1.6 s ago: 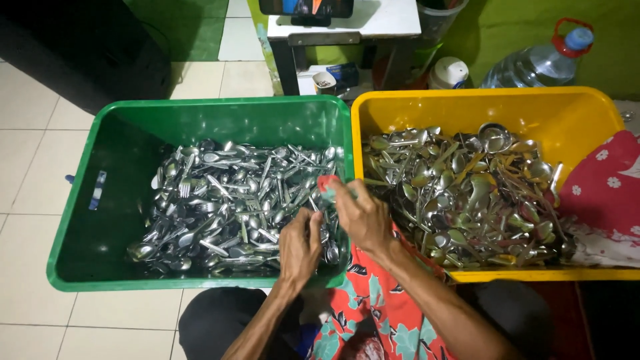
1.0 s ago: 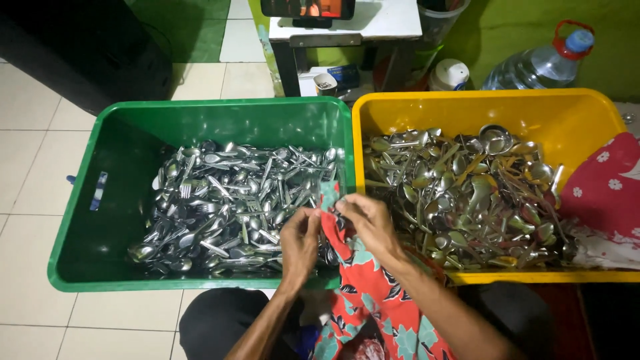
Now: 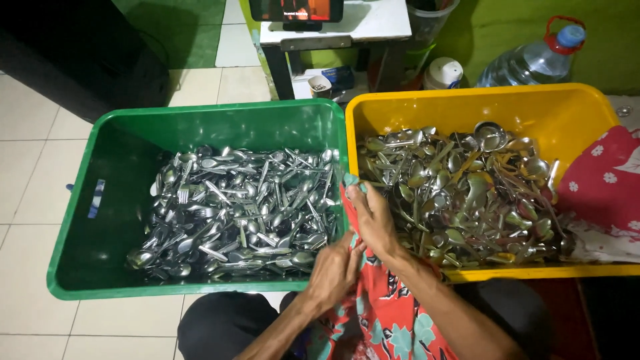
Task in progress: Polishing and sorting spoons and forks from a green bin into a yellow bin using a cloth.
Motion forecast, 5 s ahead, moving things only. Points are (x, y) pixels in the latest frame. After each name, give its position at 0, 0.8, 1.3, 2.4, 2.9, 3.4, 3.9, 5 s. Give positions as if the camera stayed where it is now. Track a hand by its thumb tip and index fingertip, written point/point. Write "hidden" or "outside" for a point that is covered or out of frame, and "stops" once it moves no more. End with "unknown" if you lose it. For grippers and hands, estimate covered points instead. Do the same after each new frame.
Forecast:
red floral cloth: (382, 290) (381, 296) (383, 290) (382, 304) (376, 305) (378, 300) (380, 292) (376, 293)
steel fork: (354, 205) (314, 208) (354, 175) (285, 211) (322, 219) (323, 222) (336, 209) (328, 221)
left hand: (360, 245)/(359, 240) (295, 196)/(314, 193) (367, 255)/(359, 259) (267, 196)/(288, 187) (321, 227)/(329, 247) (320, 232)/(331, 240) (320, 224)/(330, 222) (336, 228)/(338, 236)
right hand: (352, 192)/(344, 189) (319, 224)/(323, 229) (365, 191)/(361, 202) (340, 240)/(331, 238) (329, 217)/(317, 207) (329, 220)/(316, 211) (359, 193)/(357, 181) (341, 213)/(336, 209)

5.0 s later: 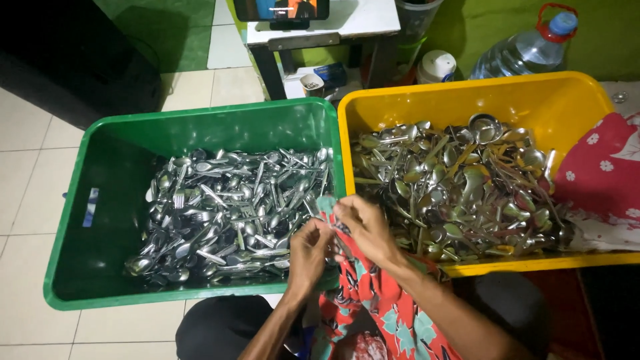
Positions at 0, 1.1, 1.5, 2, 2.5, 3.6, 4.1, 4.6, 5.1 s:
red floral cloth: (375, 290) (396, 296) (401, 303) (389, 287) (391, 274) (394, 245) (359, 284) stops
steel fork: (325, 220) (264, 189) hidden hidden hidden hidden hidden hidden hidden
steel fork: (180, 194) (180, 194) (180, 194) (180, 194) (176, 188) (260, 203) (285, 197) (294, 196) (281, 189)
left hand: (334, 226)/(336, 235) (229, 179)/(244, 181) (362, 238)/(364, 233) (180, 217)/(174, 221) (186, 206)/(165, 206) (237, 153)/(241, 163) (287, 176)/(288, 193) (287, 170)/(286, 188) (251, 158)/(257, 177)
right hand: (337, 212)/(332, 208) (305, 260)/(305, 249) (321, 262)/(321, 263) (313, 265)/(314, 252) (303, 263)/(307, 260) (406, 125)/(403, 130) (326, 203)/(311, 214) (321, 209)/(321, 221) (334, 218)/(328, 231)

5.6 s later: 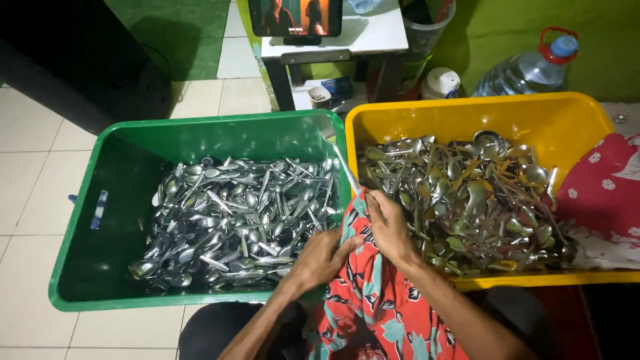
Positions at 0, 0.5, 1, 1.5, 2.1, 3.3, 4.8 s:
red floral cloth: (378, 290) (378, 301) (397, 279) (386, 297) (390, 291) (386, 297) (385, 274)
steel fork: (342, 165) (290, 176) (322, 187) (340, 198) (338, 202) (340, 210) (325, 191)
left hand: (360, 241)/(342, 258) (285, 188)/(305, 189) (309, 202)/(325, 207) (329, 222)/(341, 231) (325, 219)/(340, 223) (332, 222)/(338, 233) (324, 214)/(336, 223)
right hand: (369, 199)/(355, 204) (340, 238)/(328, 242) (382, 191)/(386, 171) (342, 203)/(341, 197) (370, 181)/(366, 176) (351, 202)/(346, 195) (381, 183)/(380, 178)

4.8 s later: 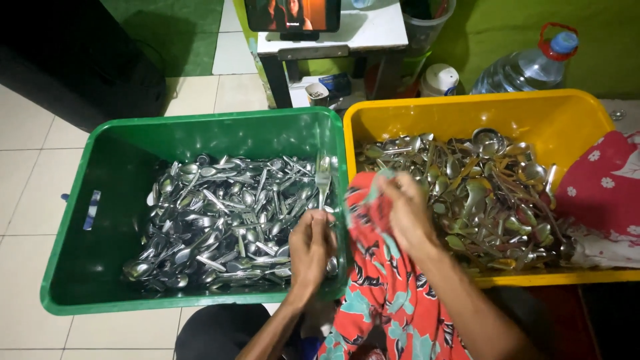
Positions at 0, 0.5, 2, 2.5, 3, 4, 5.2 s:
red floral cloth: (385, 275) (378, 283) (375, 286) (377, 292) (378, 293) (373, 287) (377, 282)
steel fork: (323, 192) (345, 202) (346, 208) (340, 222) (344, 224) (352, 210) (405, 172)
left hand: (322, 215)/(334, 224) (329, 220)/(334, 227) (317, 212)/(333, 218) (330, 224)/(343, 225) (336, 221)/(342, 233) (327, 215)/(336, 224) (316, 205)/(321, 206)
right hand: (380, 183)/(378, 178) (356, 210)/(352, 183) (358, 212)/(358, 191) (354, 241)/(345, 233) (360, 240)/(362, 243) (353, 213)/(345, 213) (423, 202)/(419, 195)

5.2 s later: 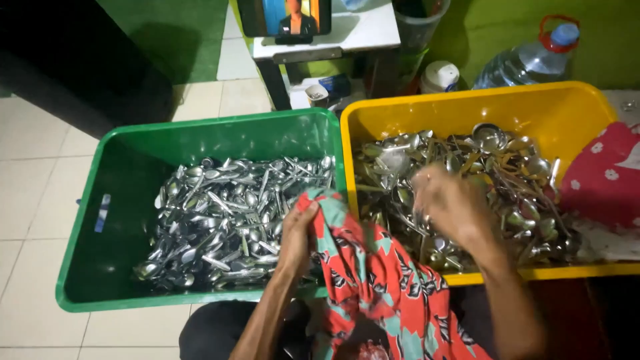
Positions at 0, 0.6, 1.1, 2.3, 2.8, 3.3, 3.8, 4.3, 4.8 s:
red floral cloth: (378, 280) (381, 284) (373, 294) (392, 280) (401, 279) (382, 289) (374, 270) (379, 280) (383, 295)
left hand: (316, 205)/(320, 206) (335, 237)/(343, 241) (336, 273)/(343, 277) (365, 239)/(367, 201) (430, 333)/(399, 331) (237, 207)/(233, 211) (240, 197)/(243, 203) (246, 203)/(242, 205) (243, 198)/(226, 189)
right hand: (421, 199)/(417, 193) (375, 256)/(374, 248) (386, 296)/(368, 284) (382, 258)/(378, 260) (357, 180)/(347, 192) (338, 208)/(340, 202) (339, 208)/(343, 206) (339, 210)/(343, 209) (340, 204)/(341, 195)

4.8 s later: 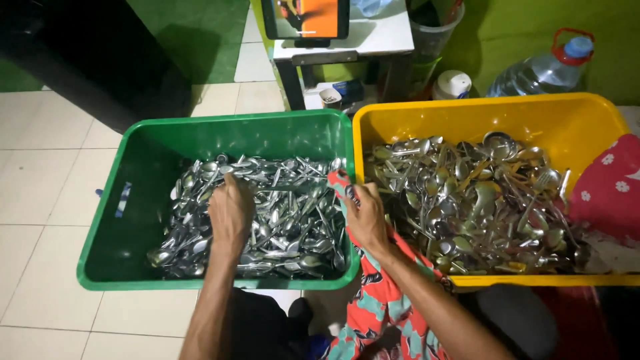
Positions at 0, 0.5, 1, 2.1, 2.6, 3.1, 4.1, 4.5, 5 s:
red floral cloth: (382, 290) (378, 296) (366, 293) (368, 307) (395, 285) (375, 296) (385, 297) stops
large steel spoon: (262, 188) (289, 199) (282, 196) (304, 229) (365, 167) (321, 204) (349, 203) stops
left hand: (250, 187)/(235, 179) (286, 198)/(284, 199) (243, 199)/(245, 193) (284, 208)/(291, 210) (392, 271)/(367, 283) (328, 207)/(353, 199) (337, 224)/(350, 240) (337, 230)/(352, 244) (338, 227)/(351, 238)
right hand: (344, 199)/(346, 190) (304, 219)/(300, 186) (336, 191)/(336, 191) (339, 251)/(342, 266) (390, 198)/(394, 214) (351, 229)/(342, 241) (347, 210)/(350, 206) (353, 206)/(357, 204) (350, 213)/(352, 210)

